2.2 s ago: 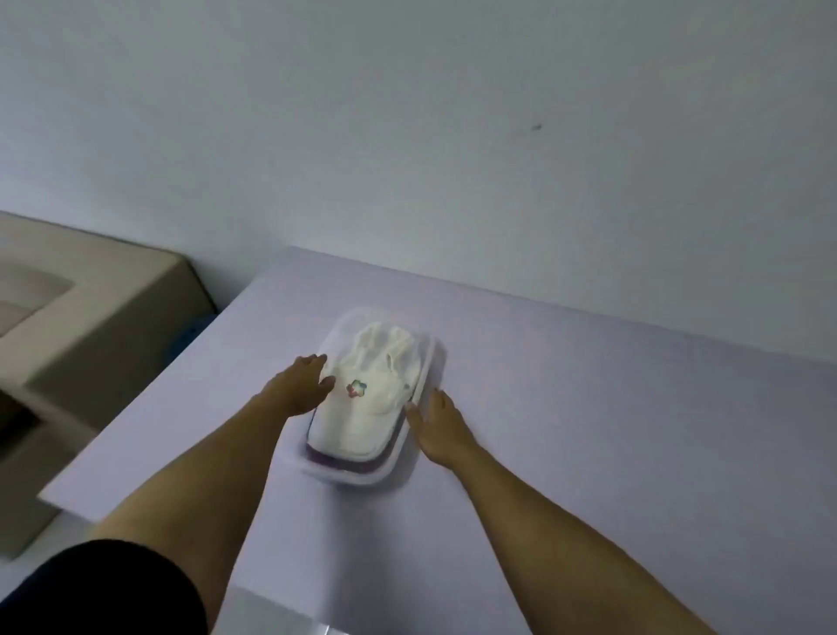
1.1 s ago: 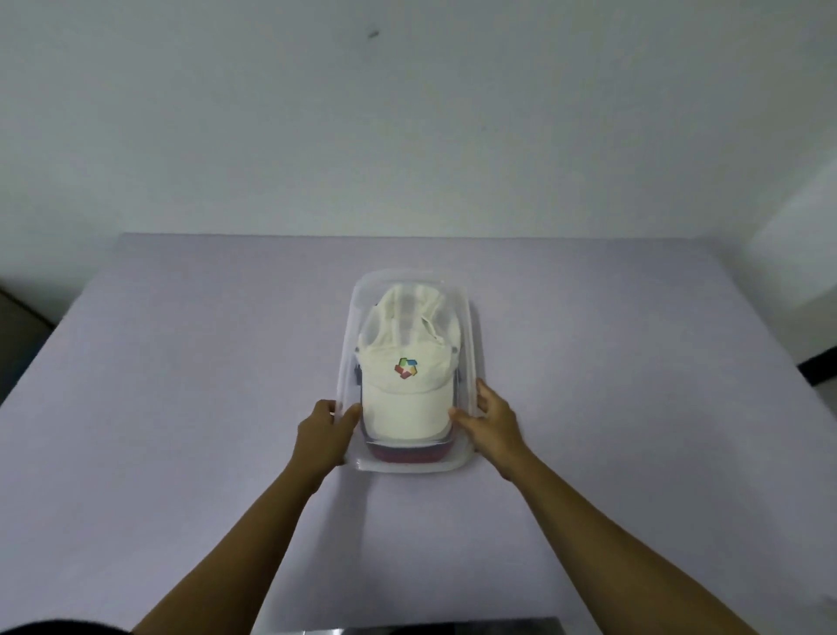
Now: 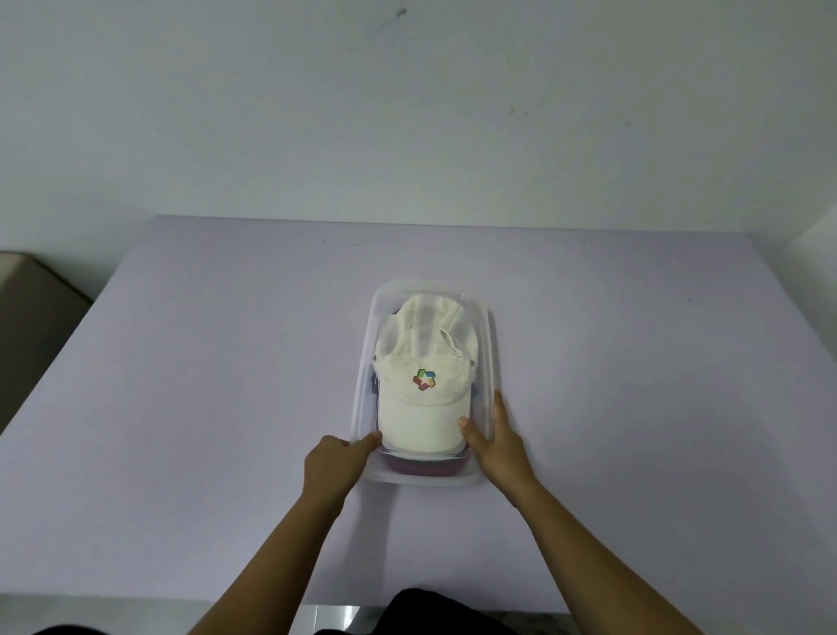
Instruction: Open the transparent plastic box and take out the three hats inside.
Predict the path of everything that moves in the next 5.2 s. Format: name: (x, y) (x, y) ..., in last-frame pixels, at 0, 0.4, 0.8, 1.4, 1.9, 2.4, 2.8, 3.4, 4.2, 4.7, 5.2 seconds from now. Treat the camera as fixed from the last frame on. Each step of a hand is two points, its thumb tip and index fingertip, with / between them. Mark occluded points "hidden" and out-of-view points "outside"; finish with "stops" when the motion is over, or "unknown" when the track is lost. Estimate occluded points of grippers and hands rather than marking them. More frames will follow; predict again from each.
transparent plastic lid: (424, 381) (423, 381) (425, 381) (423, 371) (280, 342) (308, 387) stops
white cap with colorful logo: (425, 374) (425, 374) (425, 374) (425, 374) (425, 374) (425, 374) (425, 374) (422, 372) (433, 344) (572, 323) (545, 280)
left hand: (376, 431)/(354, 459) (374, 434)/(347, 451) (375, 433)/(353, 454) (367, 423)/(343, 435) (224, 403)/(192, 389) (265, 422)/(236, 416) (284, 408)/(246, 388) (371, 377)/(356, 358) (359, 381)/(353, 360) stops
right hand: (460, 415)/(495, 386) (460, 416)/(499, 387) (462, 418)/(496, 396) (469, 404)/(496, 379) (456, 426)/(495, 383) (479, 459)/(498, 405) (472, 442)/(484, 383) (447, 453)/(423, 378) (465, 412)/(455, 347) (592, 404)/(585, 345) (559, 347)/(548, 297)

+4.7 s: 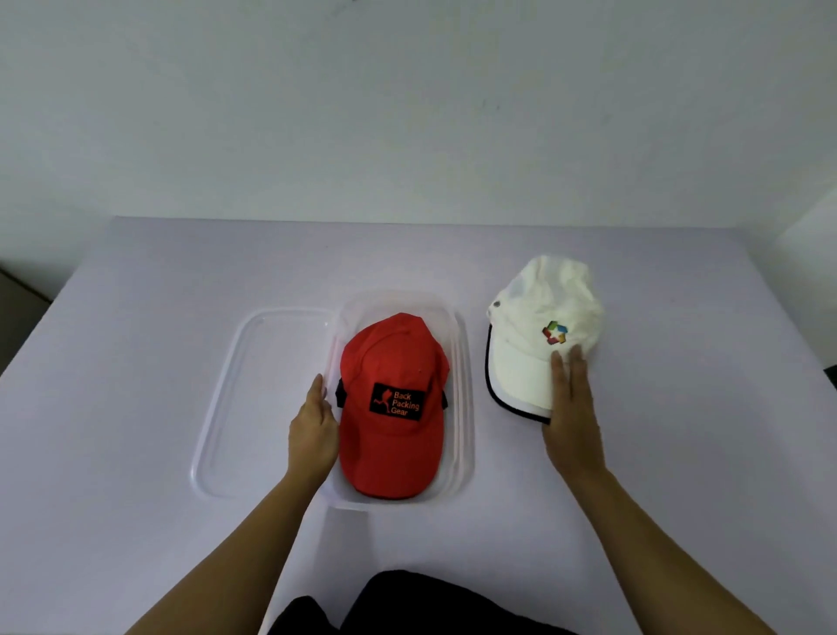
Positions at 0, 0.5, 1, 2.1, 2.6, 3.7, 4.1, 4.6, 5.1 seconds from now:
white cap with colorful logo: (543, 334) (517, 286) (549, 291) stops
red cap with black patch: (394, 403) (394, 403) (392, 399) (506, 310) (656, 447) (673, 409) stops
black cap with maroon brim: hidden hidden hidden (412, 414) (412, 414) (412, 414) (391, 405) (390, 391) (516, 323)
left hand: (321, 400)/(316, 375) (325, 396)/(317, 373) (321, 401)/(315, 374) (440, 319)/(475, 323) (626, 460)/(604, 431) (508, 405)/(490, 368) (397, 437)/(384, 430) (366, 419)/(366, 416) (480, 418)/(485, 378)
right hand: (565, 417)/(557, 356) (534, 353)/(523, 301) (400, 480)/(381, 401) (542, 394)/(596, 342) (705, 521)/(722, 474) (577, 447)/(572, 396) (405, 423)/(417, 377) (415, 402)/(428, 364) (592, 351)/(547, 344)

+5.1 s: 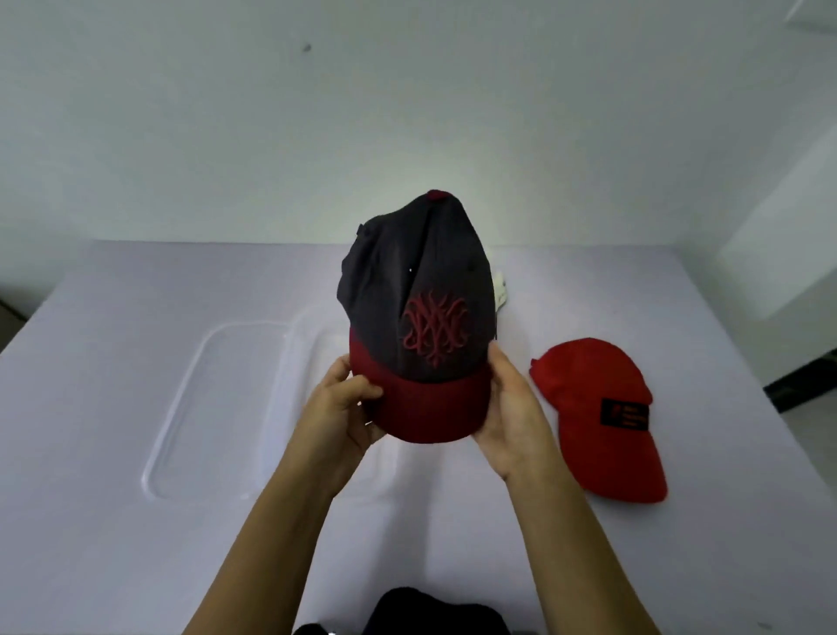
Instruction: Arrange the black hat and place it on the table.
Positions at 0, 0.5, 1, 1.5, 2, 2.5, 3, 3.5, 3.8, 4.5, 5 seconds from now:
black cap with maroon brim: (421, 319) (510, 369) (535, 369) (511, 379) (508, 364) (499, 356) (484, 365) (499, 366) (512, 393) (519, 409) (506, 420)
left hand: (382, 400)/(389, 365) (461, 347)/(480, 356) (487, 346)/(493, 362) (475, 370)/(482, 375) (462, 380)/(487, 378) (459, 380)/(484, 376) (457, 390)/(484, 387) (435, 356)/(472, 362) (452, 340)/(471, 339) (471, 345)/(459, 332) (484, 368)/(487, 353)
right hand: (487, 343)/(456, 340) (581, 367)/(548, 372) (597, 363)/(564, 370) (551, 364)/(529, 376) (566, 374)/(530, 382) (559, 360)/(524, 369) (529, 366)/(498, 377) (568, 354)/(526, 364) (590, 381)/(567, 363) (614, 363)/(588, 338) (562, 362)/(536, 356)

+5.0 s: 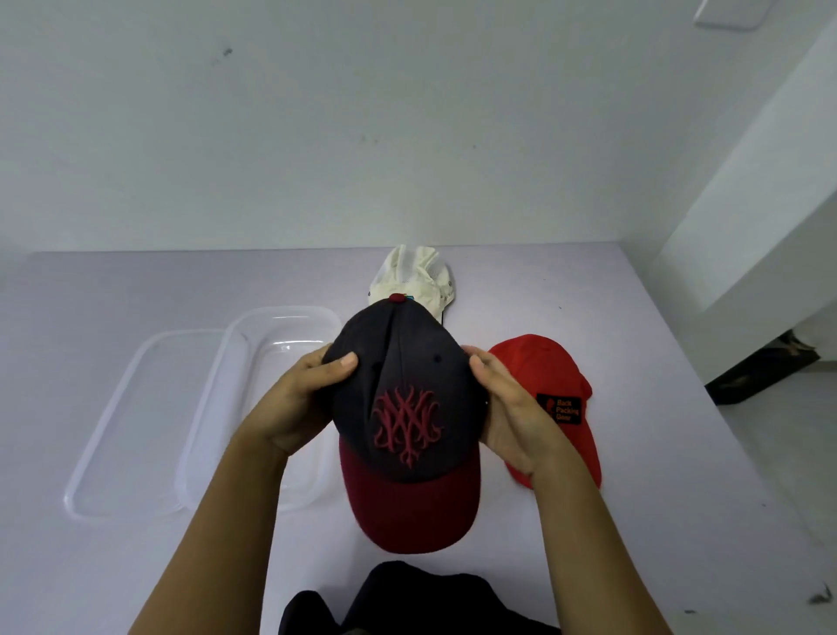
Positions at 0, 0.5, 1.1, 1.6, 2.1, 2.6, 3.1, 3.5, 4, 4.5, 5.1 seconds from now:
black cap with maroon brim: (408, 420) (418, 443) (420, 467) (424, 462) (432, 461) (431, 456) (433, 457) (430, 465) stops
left hand: (367, 368)/(389, 353) (386, 380)/(406, 364) (375, 412)/(389, 419) (388, 399)/(396, 414) (386, 397)/(391, 416) (394, 385)/(397, 409) (413, 381)/(416, 409) (416, 387)/(419, 413) (417, 389)/(413, 415) (402, 397)/(397, 417) (396, 405)/(387, 414)
right hand: (464, 360)/(447, 354) (450, 378)/(428, 374) (444, 418)/(448, 424) (434, 400)/(442, 417) (452, 386)/(443, 412) (449, 384)/(437, 396) (452, 377)/(435, 405) (441, 382)/(430, 409) (441, 390)/(429, 407) (447, 395)/(453, 423) (443, 401)/(449, 400)

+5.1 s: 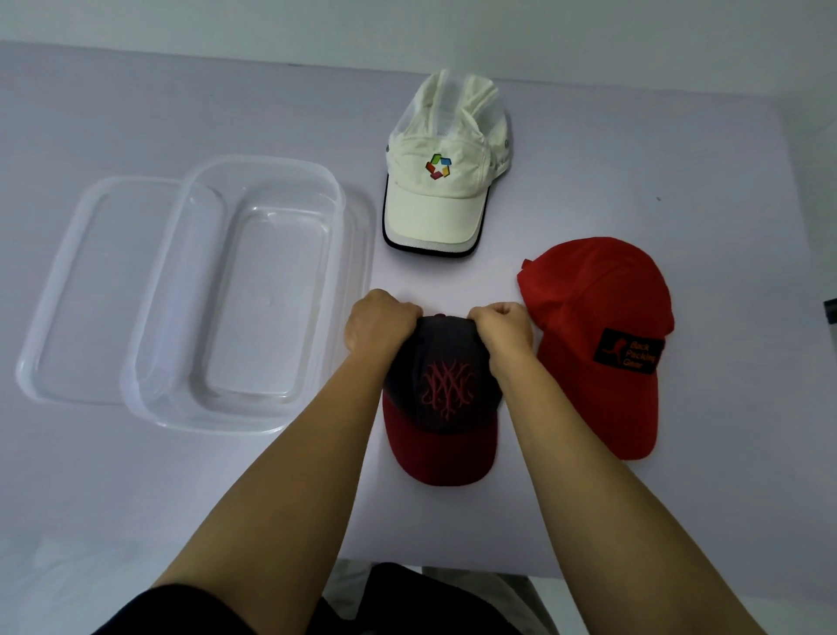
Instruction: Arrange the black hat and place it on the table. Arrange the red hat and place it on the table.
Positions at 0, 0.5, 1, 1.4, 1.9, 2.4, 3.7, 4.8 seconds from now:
red cap with black patch: (603, 340) (603, 340) (603, 340) (603, 340) (603, 340) (603, 340) (607, 350) (676, 376)
left hand: (410, 310)/(397, 322) (392, 264)/(394, 295) (369, 323)/(379, 339) (362, 325)/(378, 341) (359, 345)/(376, 352) (374, 377)/(363, 365) (573, 460)/(575, 387) (681, 484)/(650, 374)
right hand: (471, 313)/(479, 311) (487, 295)/(486, 309) (495, 329)/(485, 349) (502, 336)/(504, 351) (502, 360)/(487, 360) (487, 401)/(499, 377) (643, 451)/(680, 391) (708, 479)/(768, 400)

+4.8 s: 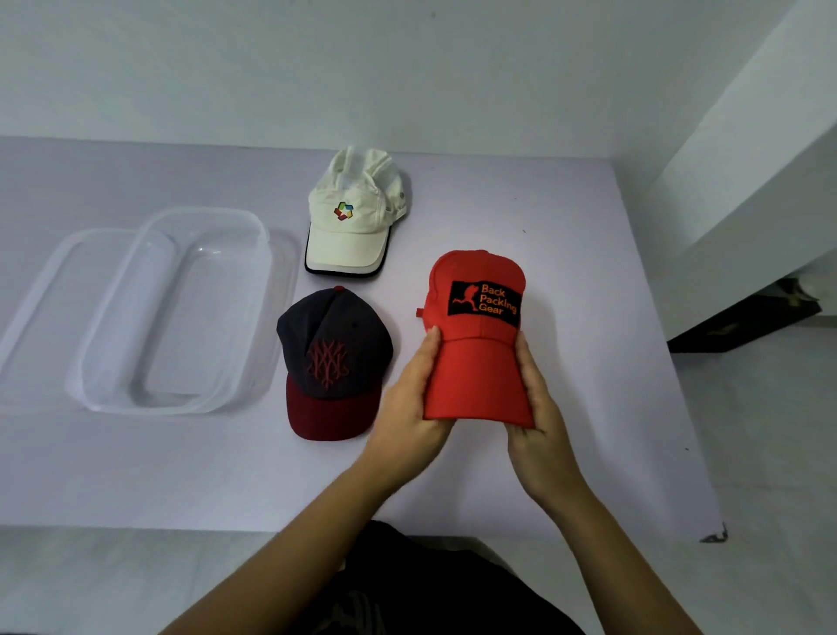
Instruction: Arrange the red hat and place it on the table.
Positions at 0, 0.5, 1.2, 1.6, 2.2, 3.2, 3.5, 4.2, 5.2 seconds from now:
red cap with black patch: (475, 330) (464, 326) (436, 345) (474, 372) (487, 416) (491, 417) (489, 408) (472, 404) (442, 407)
left hand: (459, 393)/(437, 320) (433, 365)/(414, 310) (397, 384)/(410, 324) (416, 385)/(435, 342) (414, 296)/(448, 324) (454, 301)/(447, 339) (441, 322)/(433, 369) (465, 293)/(460, 317) (445, 322)/(448, 314)
right hand: (487, 394)/(516, 333) (488, 395)/(511, 321) (488, 431)/(492, 350) (544, 312)/(508, 311) (519, 311)/(501, 334) (537, 304)/(520, 284) (543, 293)/(538, 274) (515, 284)/(494, 269) (512, 330)/(487, 361)

